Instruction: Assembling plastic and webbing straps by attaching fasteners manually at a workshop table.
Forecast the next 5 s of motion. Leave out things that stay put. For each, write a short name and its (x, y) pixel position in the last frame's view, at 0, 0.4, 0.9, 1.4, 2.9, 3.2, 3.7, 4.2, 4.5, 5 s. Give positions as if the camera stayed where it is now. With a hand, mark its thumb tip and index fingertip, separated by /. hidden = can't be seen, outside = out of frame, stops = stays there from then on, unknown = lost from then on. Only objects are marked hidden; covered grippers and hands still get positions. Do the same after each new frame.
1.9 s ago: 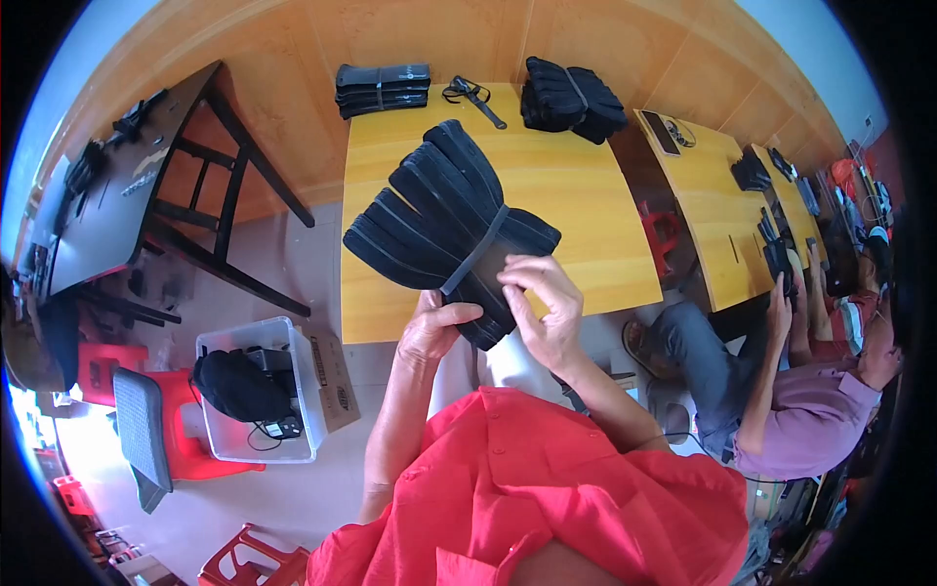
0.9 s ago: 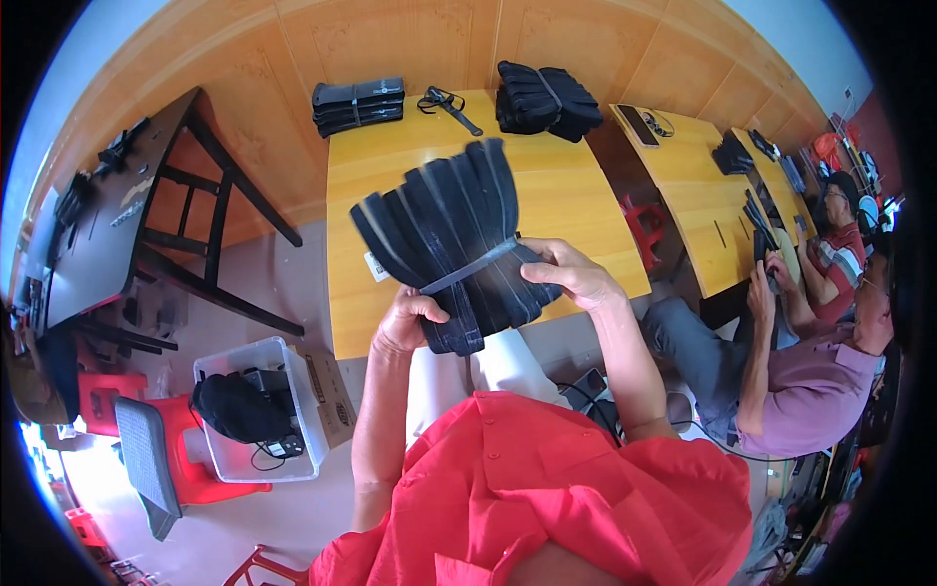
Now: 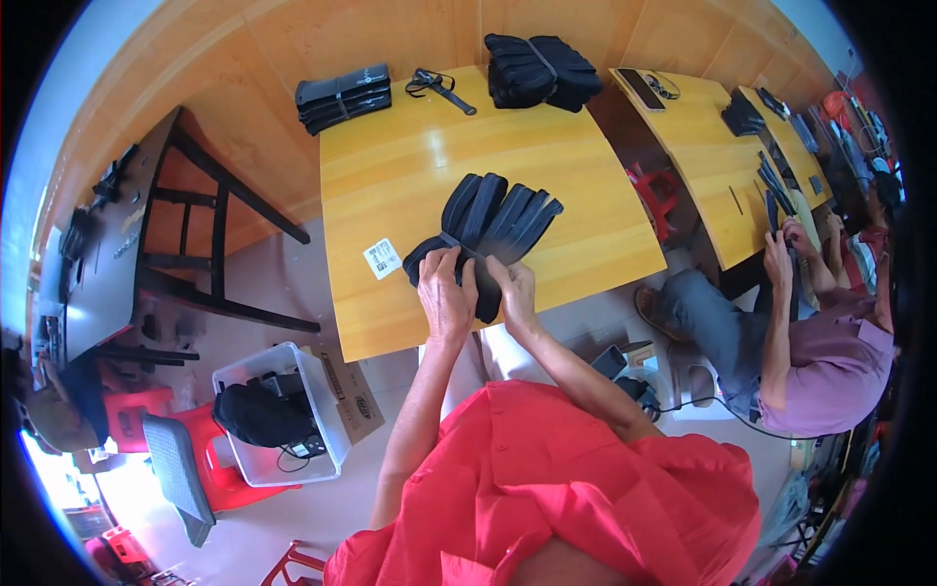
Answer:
thin grey tie band: (460, 246) (451, 243) (454, 244) (469, 255) hidden (470, 256) (475, 261) (472, 258) (473, 258) (467, 265)
short black fastener strip: hidden hidden hidden hidden hidden hidden (399, 251) (408, 233) hidden hidden
left hand: (468, 262)/(457, 250) (460, 259)/(455, 248) (464, 267)/(461, 261) (469, 262)/(457, 258) (471, 255)/(468, 254) (448, 239)/(446, 242) (371, 243)/(377, 247) (446, 256)/(445, 234) (480, 270)/(428, 242) (481, 288)/(420, 245)
right hand: (492, 257)/(482, 263) (477, 261)/(477, 261) (477, 263)/(476, 260) (488, 257)/(480, 261) (490, 259)/(482, 263) (485, 257)/(482, 268) (490, 256)/(487, 244) (489, 255)/(491, 239) (488, 256)/(495, 240) (476, 268)/(474, 257)

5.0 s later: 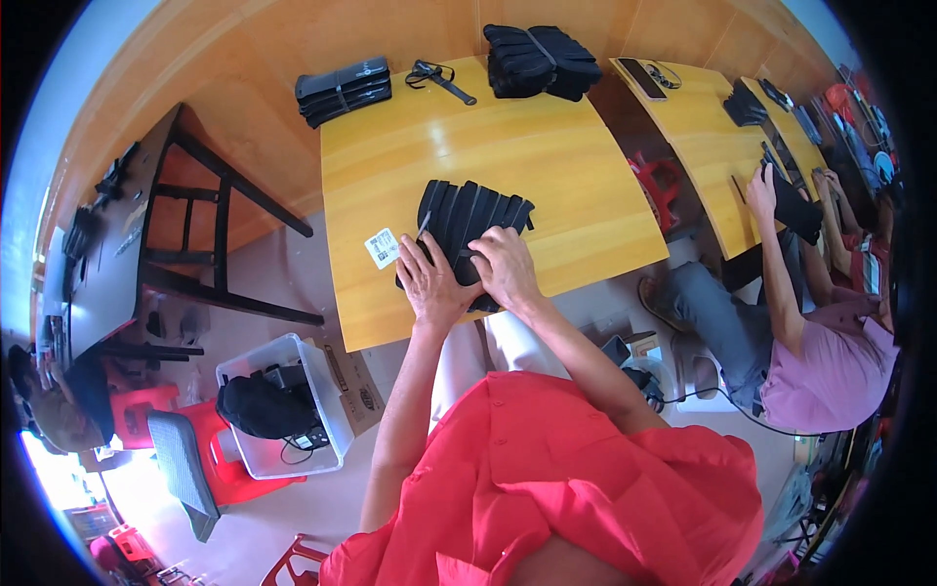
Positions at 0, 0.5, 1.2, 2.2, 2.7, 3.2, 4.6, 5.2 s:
bundle of black straps: (466, 234) (464, 236) (465, 239) (462, 237) (458, 240) (425, 238) (489, 174) (488, 178)
thin grey tie band: (468, 253) (474, 261) (503, 268) (498, 265) (498, 263) (440, 246) (494, 149) (475, 179)
left hand: (483, 277)/(422, 234) (488, 283)/(425, 234) (494, 279)/(421, 231) (488, 278)/(432, 222) (495, 279)/(431, 222) (463, 280)/(397, 226) (473, 178)/(466, 172) (473, 173)/(475, 187)
right hand: (477, 257)/(475, 246) (469, 266)/(471, 256) (515, 273)/(511, 270) (512, 266)/(507, 262) (512, 263)/(506, 259) (444, 242)/(437, 240) (492, 149)/(488, 151) (481, 182)/(476, 183)

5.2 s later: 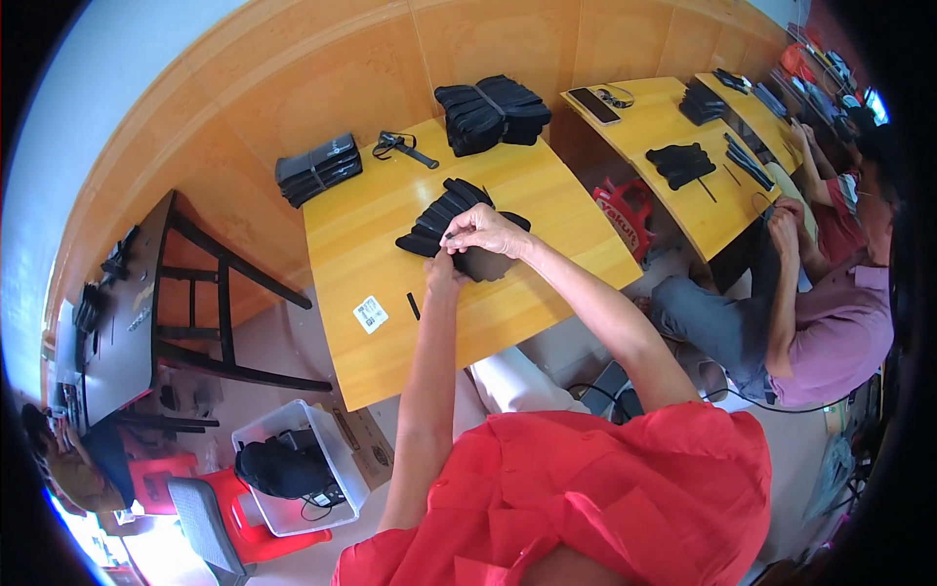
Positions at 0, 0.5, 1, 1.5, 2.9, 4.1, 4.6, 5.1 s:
thin grey tie band: (447, 239) (492, 194) (500, 195) (526, 178) (473, 72) (422, 247) (436, 148) (396, 121)
left hand: (450, 232)/(456, 244) (443, 242)/(435, 245) (521, 250)/(503, 216) (517, 273)/(502, 250) (460, 44)/(499, 82) (343, 281)/(363, 277) (340, 317)/(347, 318) (348, 321)/(354, 324)
right hand: (452, 241)/(448, 242) (492, 167)/(487, 169) (498, 164)/(495, 168) (527, 158)/(523, 163) (503, 244)/(530, 232) (486, 225)/(485, 227) (414, 118)/(417, 121) (413, 99)/(414, 103)

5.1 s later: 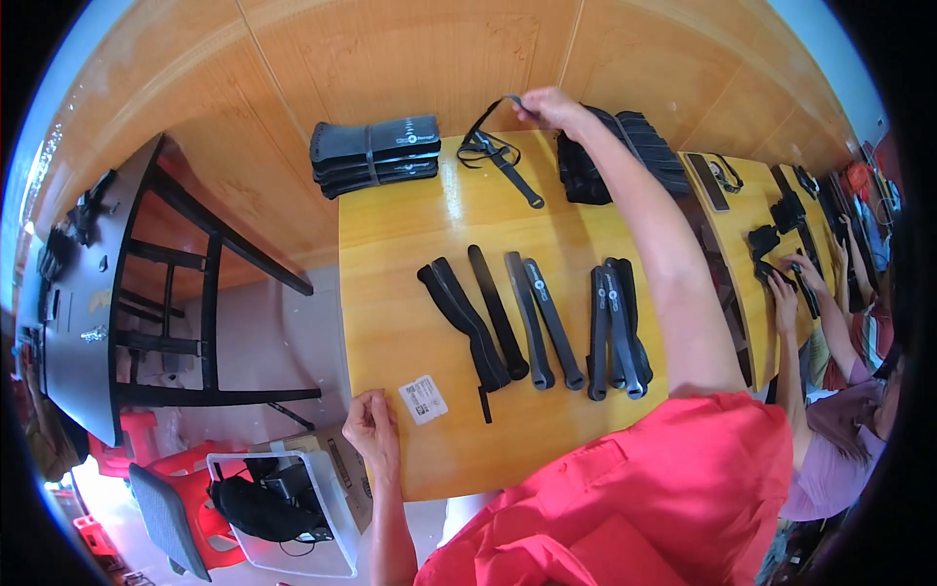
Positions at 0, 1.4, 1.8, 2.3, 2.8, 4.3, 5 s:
bundle of black straps: (542, 322) (542, 322) (542, 322) (550, 308) (583, 303) (561, 226) (571, 238)
black padded strap: hidden hidden hidden hidden hidden (528, 279) (494, 294)
left hand: (376, 393)/(383, 394) (378, 386)/(383, 390) (388, 347)/(389, 352) (512, 310)/(480, 290) (572, 292)/(558, 295) (550, 270)/(553, 266) (513, 284)/(520, 291)
right hand: (518, 98)/(514, 102) (599, 266)/(593, 256) (620, 337)/(648, 304) (587, 333)/(617, 301) (604, 340)/(602, 297) (611, 261)/(591, 229) (572, 287)/(573, 269)

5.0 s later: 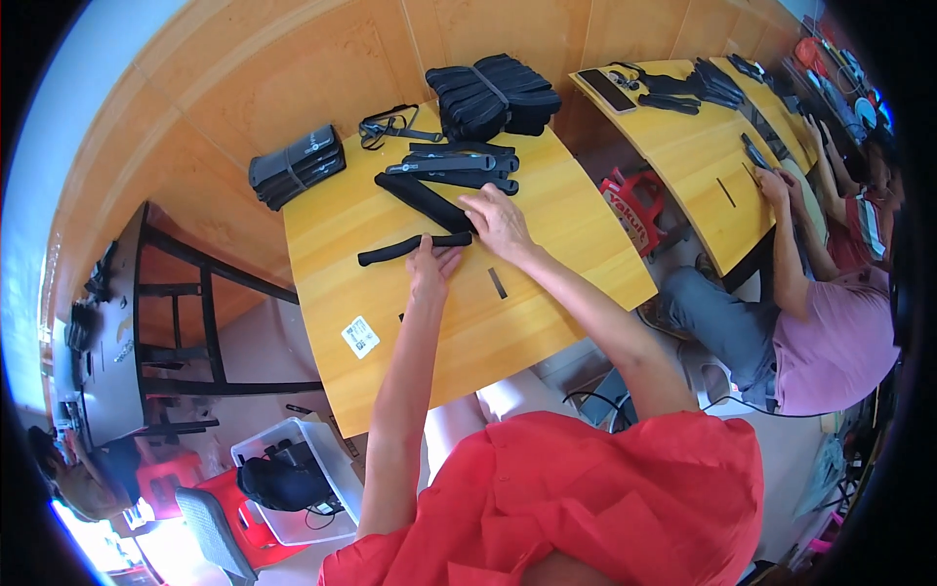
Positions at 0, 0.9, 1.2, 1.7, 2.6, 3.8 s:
black padded strap: (414, 245) (406, 311) (453, 333) (475, 366) (474, 367) (453, 400)
left hand: (426, 231)/(439, 236) (421, 322)/(431, 322) (464, 392)/(462, 380) unknown
right hand: (469, 217)/(463, 201) (471, 281)/(467, 258) (439, 339)/(434, 320) (464, 336)/(459, 332) (468, 344)/(464, 333) (472, 342)/(477, 366)

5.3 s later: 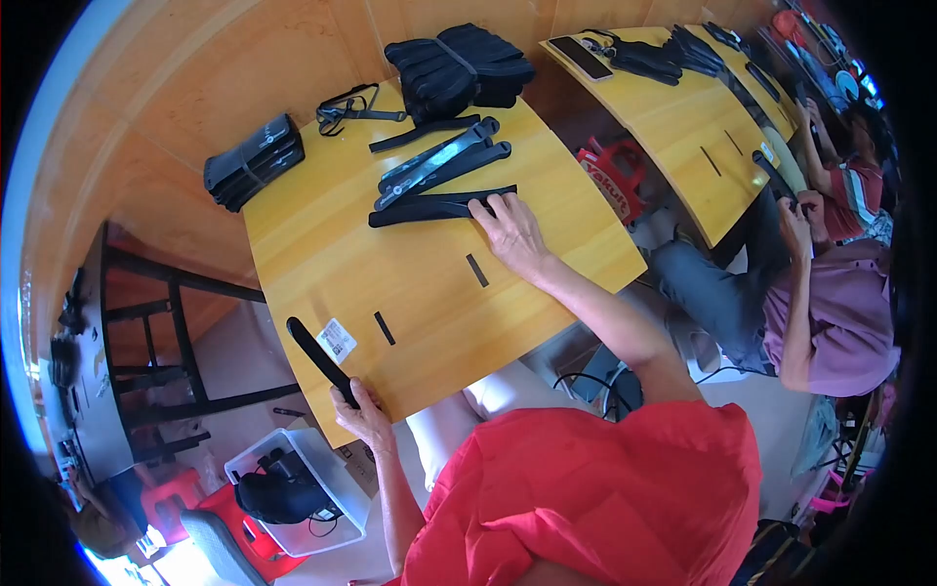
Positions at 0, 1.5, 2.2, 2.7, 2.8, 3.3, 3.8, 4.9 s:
bundle of black straps: (439, 179) (435, 176) (432, 191) (435, 192) (435, 191) (430, 193) (433, 188) (427, 197)
black padded strap: hidden (324, 358) (323, 360) (325, 358) (324, 357) (308, 324) (331, 315) (331, 315)
right hand: (491, 224)/(478, 204) (510, 206)/(503, 162) (484, 209)/(483, 182) (491, 217)/(487, 194) (497, 212)/(488, 192) (511, 214)/(485, 191) (507, 211)/(491, 186) (498, 202)/(490, 181)

